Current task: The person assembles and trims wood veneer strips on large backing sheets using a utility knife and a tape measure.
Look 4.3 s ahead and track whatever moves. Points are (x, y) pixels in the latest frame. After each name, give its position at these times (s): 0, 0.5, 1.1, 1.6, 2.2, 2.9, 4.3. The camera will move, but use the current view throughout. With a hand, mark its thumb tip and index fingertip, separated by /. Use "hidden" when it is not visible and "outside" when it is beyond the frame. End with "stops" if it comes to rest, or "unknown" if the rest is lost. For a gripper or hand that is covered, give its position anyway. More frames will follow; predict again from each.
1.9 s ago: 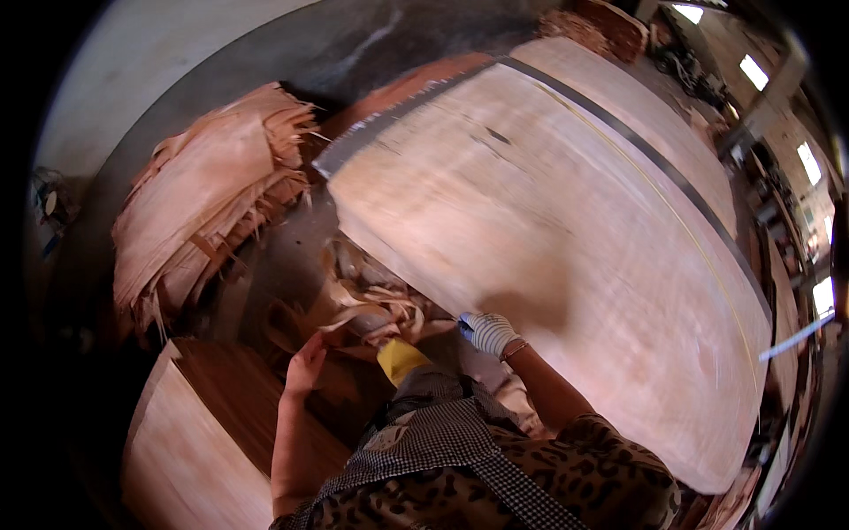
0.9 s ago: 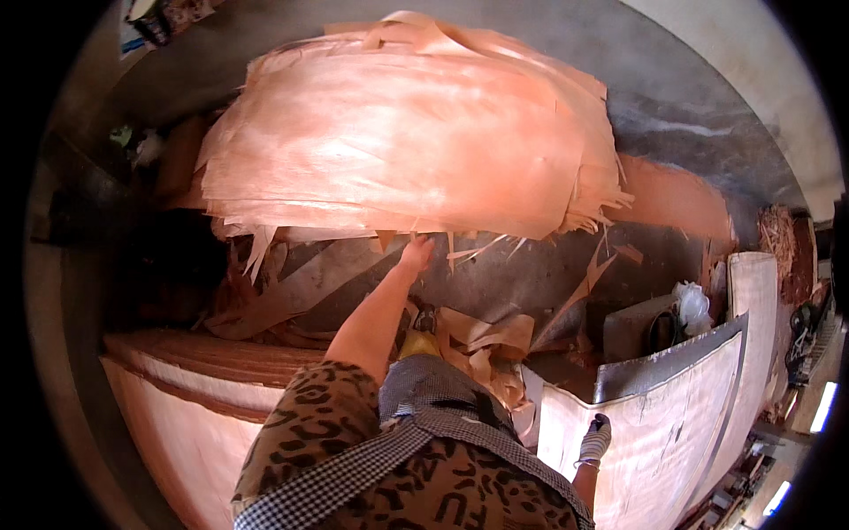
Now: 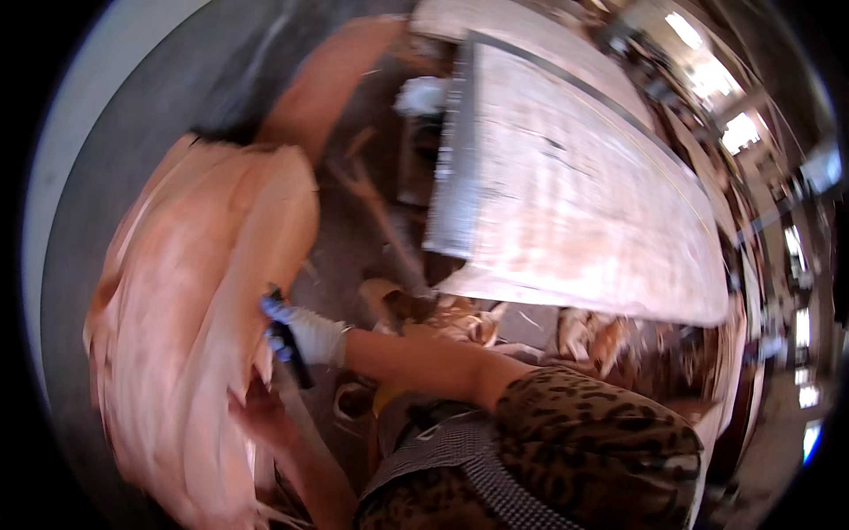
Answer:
black utility knife: (289, 344) (609, 280) (660, 318) (708, 248) (627, 273) (638, 274) (624, 289)
wide pink veneer strip: (245, 305) (506, 226) (584, 219) (619, 164) (536, 196) (525, 212) (497, 222)
left hand: (229, 393)/(237, 368) (407, 368)/(418, 329) (557, 211)/(559, 208) (608, 141)/(603, 140) (537, 215)/(534, 217) (519, 238)/(518, 238) (502, 247)/(505, 254)
right hand: (266, 300)/(269, 321) (607, 260)/(600, 267) (678, 300)/(675, 302) (719, 232)/(718, 237) (636, 256)/(632, 259) (636, 257)/(634, 259) (622, 277)/(618, 274)

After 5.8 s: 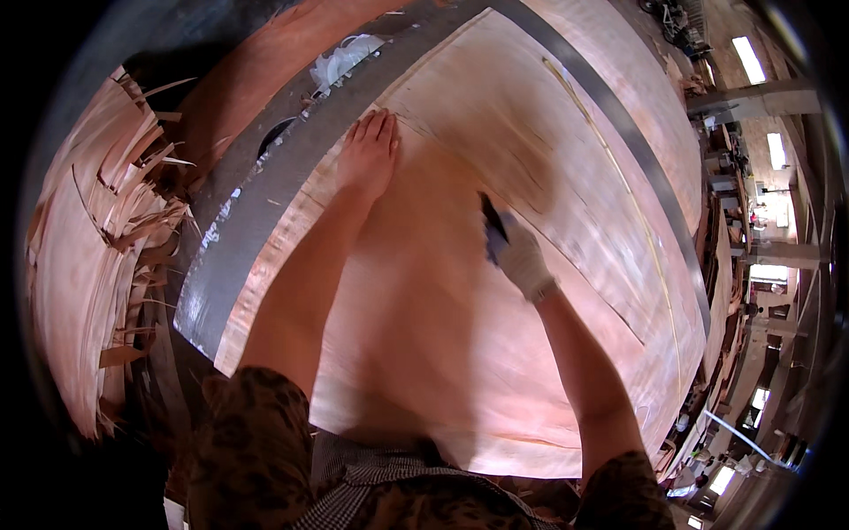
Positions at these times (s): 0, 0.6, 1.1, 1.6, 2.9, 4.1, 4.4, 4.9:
black utility knife: (492, 219) (443, 164) (550, 256) (610, 396) (246, 294) (569, 405) (613, 386) (663, 374)
small veneer offcut: hidden hidden hidden hidden hidden (606, 334) (606, 334) (663, 345)
left hand: (397, 142)/(392, 116) (377, 135)/(364, 107) (549, 274)/(555, 249) (541, 256)/(553, 237) (233, 287)/(247, 264) (507, 396)/(520, 378) (511, 398)/(527, 381) (505, 397)/(519, 381)
right hand: (492, 233)/(493, 230) (460, 184)/(464, 176) (566, 264)/(562, 255) (607, 397)/(608, 393) (265, 307)/(268, 298) (579, 406)/(578, 401) (621, 386)/(624, 383) (668, 369)/(669, 369)

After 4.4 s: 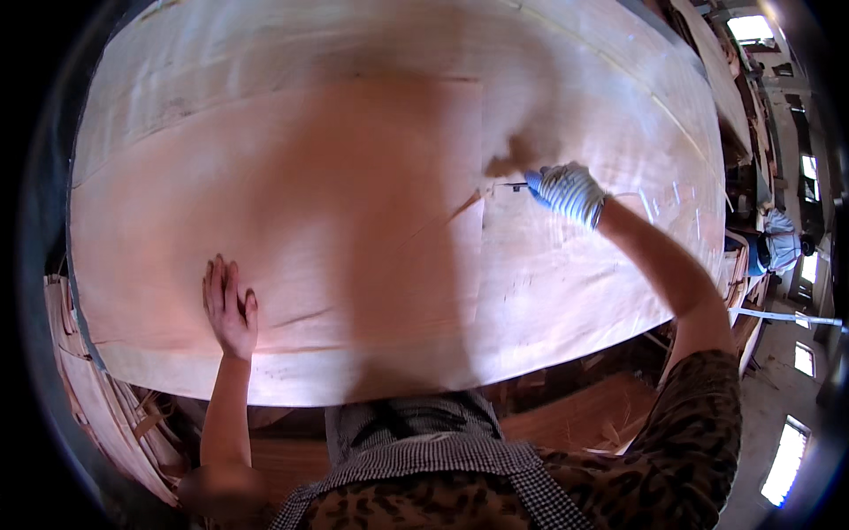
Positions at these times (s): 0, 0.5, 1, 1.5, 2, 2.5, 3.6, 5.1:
black utility knife: (520, 185) (605, 119) (565, 406) (693, 336) (818, 282) (676, 339) (492, 198) (224, 291)
small veneer offcut: (444, 113) (558, 69) (557, 383) hidden hidden hidden hidden hidden
long tapered veneer offcut: (332, 331) (332, 331) (288, 324) (346, 405) hidden hidden hidden hidden
white paper tape strip: (780, 317) (780, 317) (780, 317) (780, 317) (774, 202) (621, 244) (459, 151) (246, 255)
left hand: (247, 291)/(234, 263) (249, 293)/(236, 266) (384, 323)/(400, 303) (354, 436)/(345, 415) unknown
right hand: (538, 178)/(540, 170) (607, 105)/(612, 107) (562, 399)/(560, 400) (690, 328)/(695, 317) unknown

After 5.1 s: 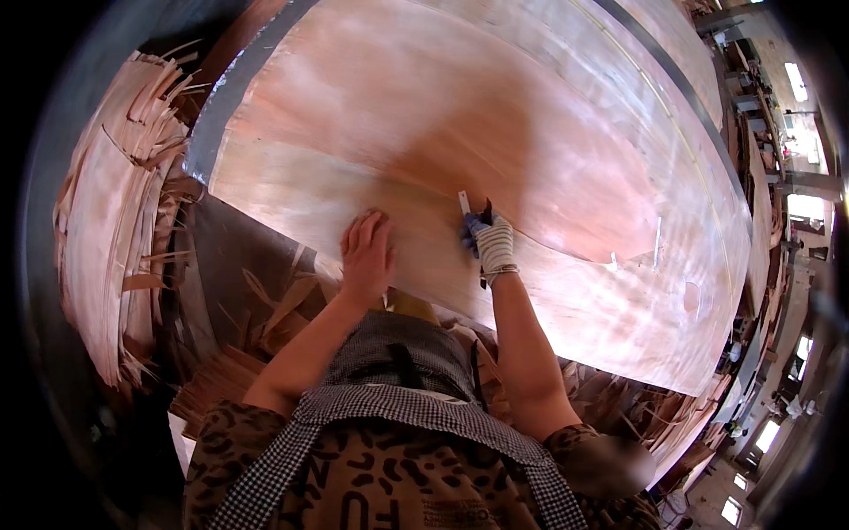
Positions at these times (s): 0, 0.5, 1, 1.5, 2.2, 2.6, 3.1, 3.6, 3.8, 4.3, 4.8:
black utility knife: (483, 223) (515, 223) (292, 146) (308, 146) (246, 169) (204, 106) (207, 72) (219, 37) (245, 1) (243, 46) hidden
thin veneer sliver: hidden hidden hidden hidden (454, 16) (471, 31) outside (291, 22) stops
white paper tape strip: (464, 204) (501, 216) (312, 149) (332, 178) hidden hidden hidden hidden hidden hidden hidden
white paper tape strip: hidden hidden hidden hidden hidden hidden outside outside outside (278, 24) (253, 119)
left hand: (395, 250)/(391, 216) (450, 224)/(460, 200) (256, 158)/(258, 124) (213, 112)/(226, 93) (386, 6)/(389, 1) (392, 22)/(397, 20) outside outside (250, 2)/outside (260, 35)/(279, 34) (262, 66)/(290, 63)
right hand: (466, 214)/(466, 222) (499, 225)/(498, 224) (280, 144)/(291, 152) (305, 139)/(313, 145) (245, 163)/(250, 169) (204, 99)/(207, 104) (206, 69)/(209, 72) (223, 36)/(233, 33) (237, 6)/outside (270, 36)/(272, 40) (230, 157)/(232, 159)

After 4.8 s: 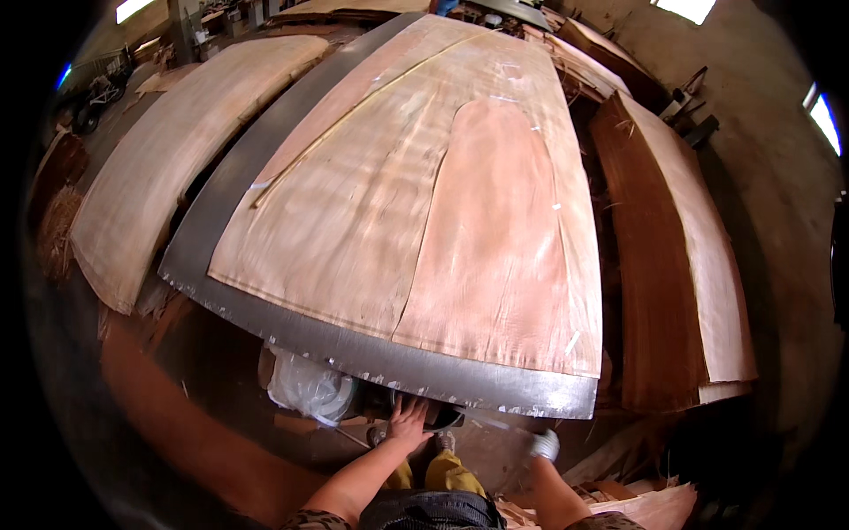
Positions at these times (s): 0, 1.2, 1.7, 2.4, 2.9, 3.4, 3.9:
black utility knife: hidden (442, 321) (487, 297) (430, 313) (448, 262) (449, 203) (476, 156)
white paper tape strip: (491, 421) (425, 328) (465, 295) (404, 323) (471, 294) (469, 230) (496, 185)
left hand: (438, 434)/(434, 403) (385, 321)/(379, 296) (422, 342)/(402, 312) (441, 360)/(428, 334) (432, 287)/(424, 263) (443, 207)/(440, 191) (452, 166)/(449, 160)
right hand: (528, 427)/(526, 428) (440, 327)/(441, 328) (479, 298)/(477, 301) (421, 318)/(425, 322) (439, 261)/(443, 268) (449, 201)/(455, 202) (463, 157)/(467, 161)

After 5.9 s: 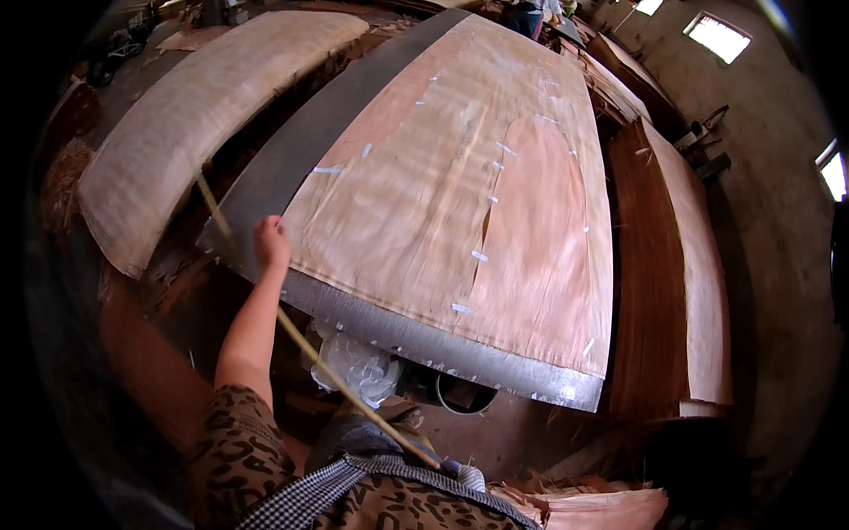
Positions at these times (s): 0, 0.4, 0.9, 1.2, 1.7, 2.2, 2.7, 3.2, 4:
black utility knife: hidden hidden hidden hidden (473, 406) (618, 434) (690, 444) (690, 441) (696, 440)
wide pink veneer strip: (533, 225) (533, 225) (533, 225) (533, 225) (533, 225) (545, 349) (662, 248) (653, 286) (664, 306)
large pale veneer backing sheet: (458, 172) (478, 180) (484, 175) (495, 170) (525, 178) (601, 237) (675, 303) (667, 297) (657, 303)
long thin bamboo stick: (302, 344) (301, 347) (336, 272) (443, 289) (475, 336) (630, 377) (716, 417) (709, 400) (695, 426)
left hand: (284, 233)/(279, 223) (303, 237)/(287, 232) (413, 244)/(405, 237) (395, 194)/(404, 198) (318, 243)/(320, 242) (503, 299)/(504, 296) (632, 357)/(628, 360) (601, 376)/(589, 393) (542, 363)/(548, 361)
right hand: (436, 479)/(443, 471) (437, 489)/(447, 478) (429, 476)/(430, 470) (443, 467)/(446, 464) (471, 369)/(473, 379) (632, 402)/(626, 404) (695, 429)/(691, 430) (695, 428)/(695, 429) (698, 430)/(698, 430)

